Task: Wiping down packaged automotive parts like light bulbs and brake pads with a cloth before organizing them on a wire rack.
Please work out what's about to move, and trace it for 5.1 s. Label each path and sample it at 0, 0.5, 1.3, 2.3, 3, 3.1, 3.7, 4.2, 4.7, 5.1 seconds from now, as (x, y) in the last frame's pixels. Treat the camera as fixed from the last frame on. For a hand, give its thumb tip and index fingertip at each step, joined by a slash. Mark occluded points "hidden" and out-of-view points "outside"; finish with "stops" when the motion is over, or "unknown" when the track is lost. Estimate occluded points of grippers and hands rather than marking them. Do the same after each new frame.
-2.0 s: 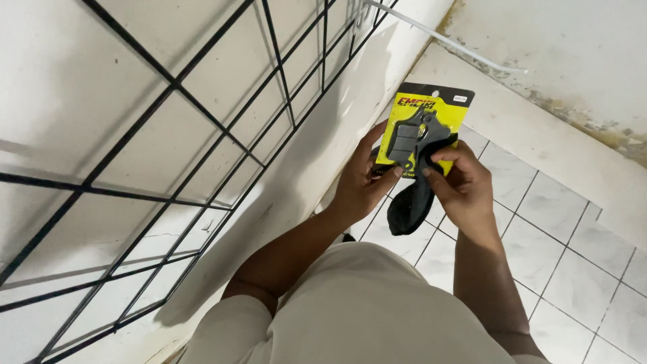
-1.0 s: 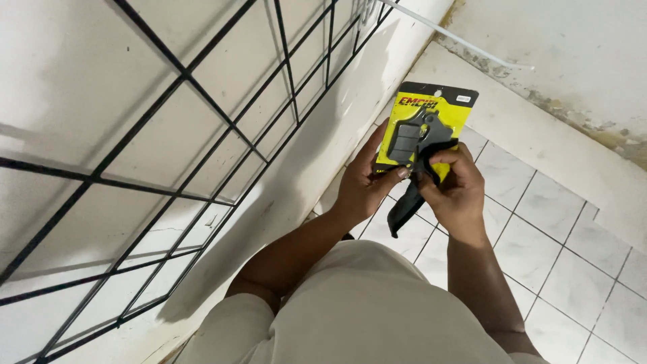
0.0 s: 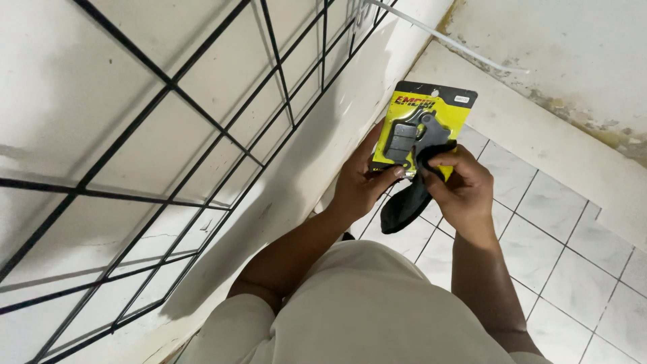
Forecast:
yellow brake pad package: (421, 128) (413, 126) (416, 131) (412, 139) (403, 144) (403, 146) (405, 145) (398, 150) stops
left hand: (402, 171)/(383, 118) (396, 169)/(376, 117) (397, 175)/(377, 122) (382, 175)/(366, 124) (377, 178)/(364, 127) (377, 179)/(362, 128) (367, 171)/(357, 130) (376, 176)/(358, 126) stops
right hand: (420, 173)/(429, 166) (423, 171)/(429, 165) (427, 175)/(433, 171) (429, 164)/(444, 161) (421, 164)/(437, 159) (423, 162)/(439, 158) (431, 158)/(449, 157) (419, 159)/(431, 153) (412, 169)/(424, 163) (412, 165)/(425, 161)

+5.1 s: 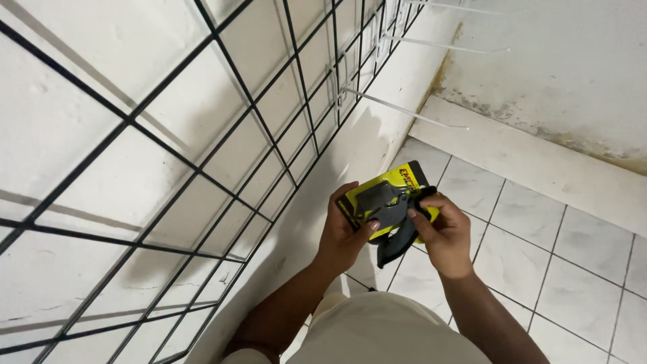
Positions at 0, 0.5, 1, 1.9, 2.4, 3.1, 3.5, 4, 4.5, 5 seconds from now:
yellow and dark gray cloth: (408, 225) (411, 227) (409, 230) (416, 235) (412, 230) (397, 237) (407, 232) stops
left hand: (375, 225)/(353, 184) (375, 227)/(355, 186) (372, 226)/(351, 185) (371, 222)/(360, 189) (370, 223)/(358, 189) (364, 218)/(359, 194) (368, 218)/(365, 192) (362, 216)/(360, 195) (369, 221)/(369, 203) (368, 219)/(368, 201)
right hand: (407, 214)/(417, 209) (419, 208)/(431, 206) (415, 210)/(427, 206) (420, 211)/(433, 210) (417, 213)/(425, 205) (399, 222)/(411, 207) (407, 219)/(420, 206) (410, 224)/(419, 218) (400, 219)/(415, 214) (405, 217)/(418, 215)

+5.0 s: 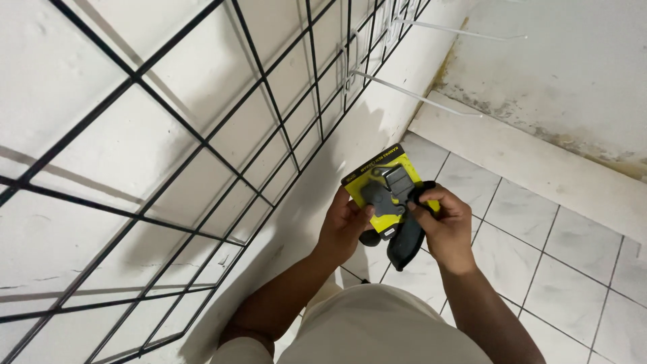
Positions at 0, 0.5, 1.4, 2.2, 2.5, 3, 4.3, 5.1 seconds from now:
yellow brake pad package: (387, 190) (381, 189) (382, 191) (389, 198) (385, 192) (385, 194) (389, 196) (395, 203)
yellow and dark gray cloth: (410, 225) (408, 225) (414, 231) (403, 237) (406, 234) (406, 230) (405, 229) (415, 232)
left hand: (369, 207)/(370, 189) (363, 204)/(363, 183) (366, 205)/(366, 184) (367, 213)/(368, 192) (364, 207)/(365, 188) (367, 209)/(367, 185) (370, 209)/(364, 170) (373, 217)/(359, 170)
right hand: (406, 207)/(419, 206) (408, 214)/(403, 204) (416, 219)/(416, 213) (404, 223)/(402, 215) (416, 214)/(414, 209) (405, 210)/(418, 195) (408, 211)/(427, 195) (420, 199)/(441, 184)

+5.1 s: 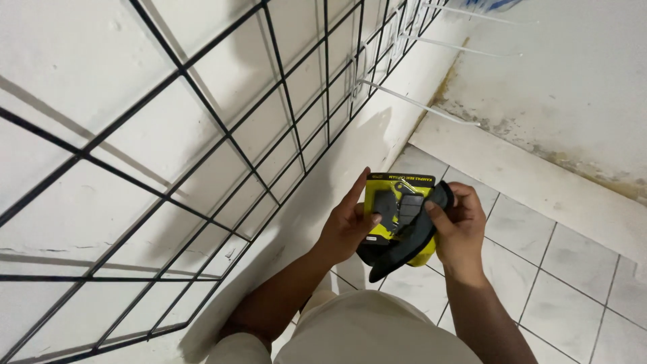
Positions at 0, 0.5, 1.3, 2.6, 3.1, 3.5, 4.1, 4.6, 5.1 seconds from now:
yellow and dark gray cloth: (414, 236) (415, 233) (410, 236) (424, 227) (422, 231) (429, 218) (417, 220) stops
left hand: (375, 219)/(363, 174) (373, 219)/(363, 175) (373, 215)/(354, 169) (390, 223)/(377, 207) (385, 221)/(380, 201) (379, 214)/(375, 201) (375, 219)/(374, 206) (380, 215)/(376, 203) (384, 225)/(379, 211)
right hand: (421, 204)/(441, 189) (421, 205)/(441, 184) (415, 211)/(416, 209) (440, 195)/(436, 193) (432, 198)/(434, 202) (470, 191)/(452, 195) (403, 213)/(417, 202) (432, 202)/(438, 175) (404, 212)/(417, 184)

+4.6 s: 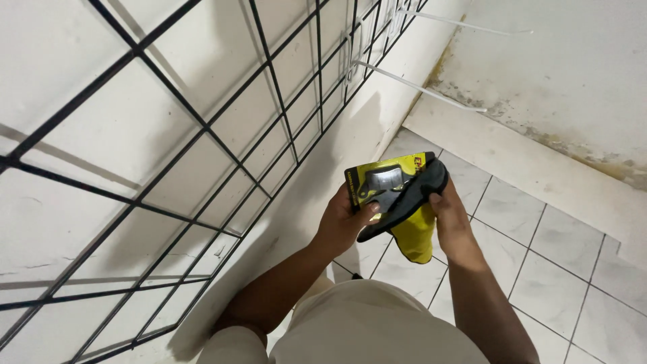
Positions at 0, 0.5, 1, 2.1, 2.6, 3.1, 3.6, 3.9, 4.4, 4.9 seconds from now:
yellow brake pad package: (391, 186) (397, 191) (391, 189) (398, 192) (397, 193) (397, 192) (396, 192) (395, 197) (402, 203) (399, 204)
yellow and dark gray cloth: (412, 208) (410, 206) (407, 211) (410, 204) (409, 207) (408, 215) (413, 217) (418, 211) (418, 221) (419, 214)
left hand: (377, 205)/(372, 192) (381, 214)/(375, 200) (379, 214)/(372, 195) (380, 217)/(379, 198) (378, 215)/(377, 199) (379, 214)/(376, 202) (377, 214)/(376, 202) (376, 214)/(378, 194) (379, 220)/(381, 194) (378, 220)/(378, 195)
right hand: (430, 190)/(436, 161) (401, 200)/(414, 171) (400, 199)/(411, 173) (399, 205)/(415, 175) (407, 199)/(415, 179) (413, 197)/(418, 194) (430, 192)/(425, 197) (430, 196)/(427, 196) (425, 192)/(424, 191) (424, 194)/(426, 190)

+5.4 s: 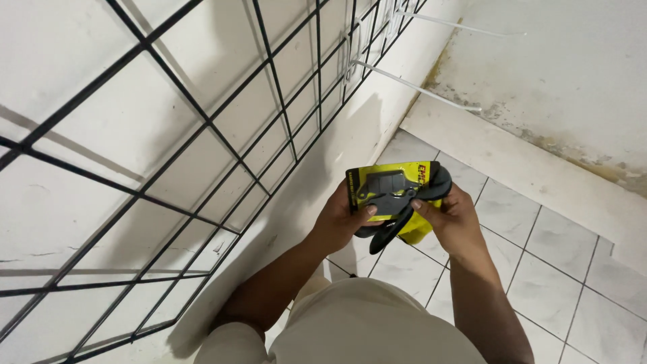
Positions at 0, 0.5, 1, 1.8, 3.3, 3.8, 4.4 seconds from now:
yellow brake pad package: (391, 190) (392, 192) (390, 226) (395, 198) (390, 194) stops
left hand: (373, 207)/(371, 183) (373, 209)/(373, 185) (386, 230)/(391, 207) (382, 213)/(388, 202) (376, 205)/(383, 197) (377, 208)/(383, 202) (379, 213)/(383, 203)
right hand: (413, 203)/(417, 189) (416, 189)/(418, 182) (399, 198)/(408, 205) (414, 183)/(417, 179) (419, 194)/(420, 183) (417, 197)/(419, 182) (413, 189)/(418, 179)

